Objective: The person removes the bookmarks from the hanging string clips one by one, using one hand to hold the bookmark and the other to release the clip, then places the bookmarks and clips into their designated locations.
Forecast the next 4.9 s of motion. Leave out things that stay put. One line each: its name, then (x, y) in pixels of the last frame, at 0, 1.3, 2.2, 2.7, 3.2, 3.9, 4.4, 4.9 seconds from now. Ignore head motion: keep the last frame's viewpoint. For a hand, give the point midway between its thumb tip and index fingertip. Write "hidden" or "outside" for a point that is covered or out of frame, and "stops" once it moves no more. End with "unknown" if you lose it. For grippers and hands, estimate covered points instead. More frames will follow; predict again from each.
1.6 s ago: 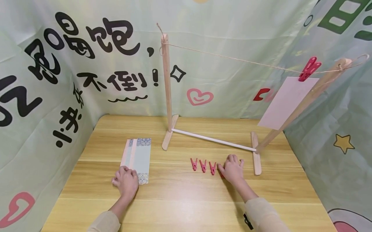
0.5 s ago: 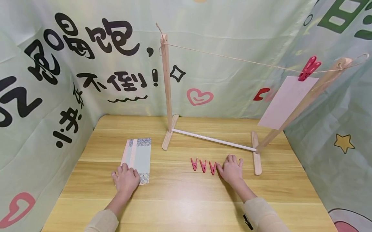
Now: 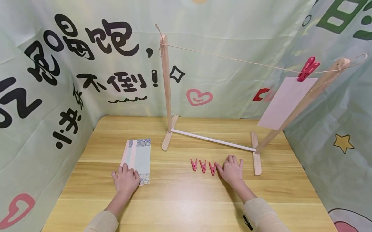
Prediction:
left hand: (136, 175) (153, 161) (186, 146) (201, 140) (213, 135) (230, 127) (242, 124) (251, 118)
right hand: (225, 164) (235, 148) (255, 126) (270, 114) (284, 97) (309, 68) (315, 62) (317, 60)

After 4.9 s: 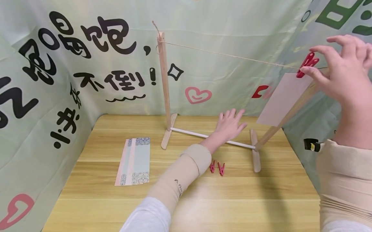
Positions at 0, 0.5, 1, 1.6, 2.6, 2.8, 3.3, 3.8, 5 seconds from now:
pale pink bookmark: (285, 99) (285, 99) (283, 102) (282, 102) (278, 99) (274, 100) (267, 102) (253, 104) (218, 119)
red clothespin: (307, 64) (307, 66) (307, 66) (307, 66) (315, 61) (317, 58) (314, 62) (301, 73) (268, 110)
left hand: (250, 116) (263, 115) (264, 117) (263, 121) (261, 118) (259, 119) (252, 120) (240, 121) (210, 133)
right hand: (316, 56) (318, 58) (317, 59) (318, 60) (326, 50) (326, 47) (327, 55) (311, 68) (269, 110)

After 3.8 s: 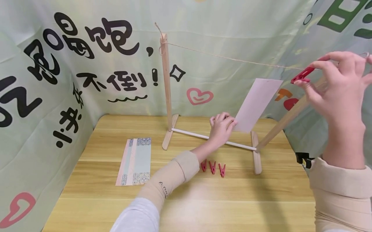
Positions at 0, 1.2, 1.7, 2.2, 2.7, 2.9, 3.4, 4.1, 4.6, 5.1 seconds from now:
pale pink bookmark: (257, 105) (222, 119) (209, 128) (194, 133) (181, 138) (177, 140) (165, 144) (154, 150) (150, 155) (148, 157)
red clothespin: (303, 75) (270, 112) (260, 125) (252, 134) (245, 143) (245, 147) (239, 156) (235, 167) (234, 170) (234, 171)
left hand: (241, 122) (212, 134) (201, 142) (188, 149) (176, 153) (172, 155) (162, 160) (150, 164) (145, 167) (143, 168)
right hand: (313, 70) (271, 112) (262, 126) (254, 135) (247, 145) (246, 148) (240, 157) (237, 167) (237, 170) (236, 170)

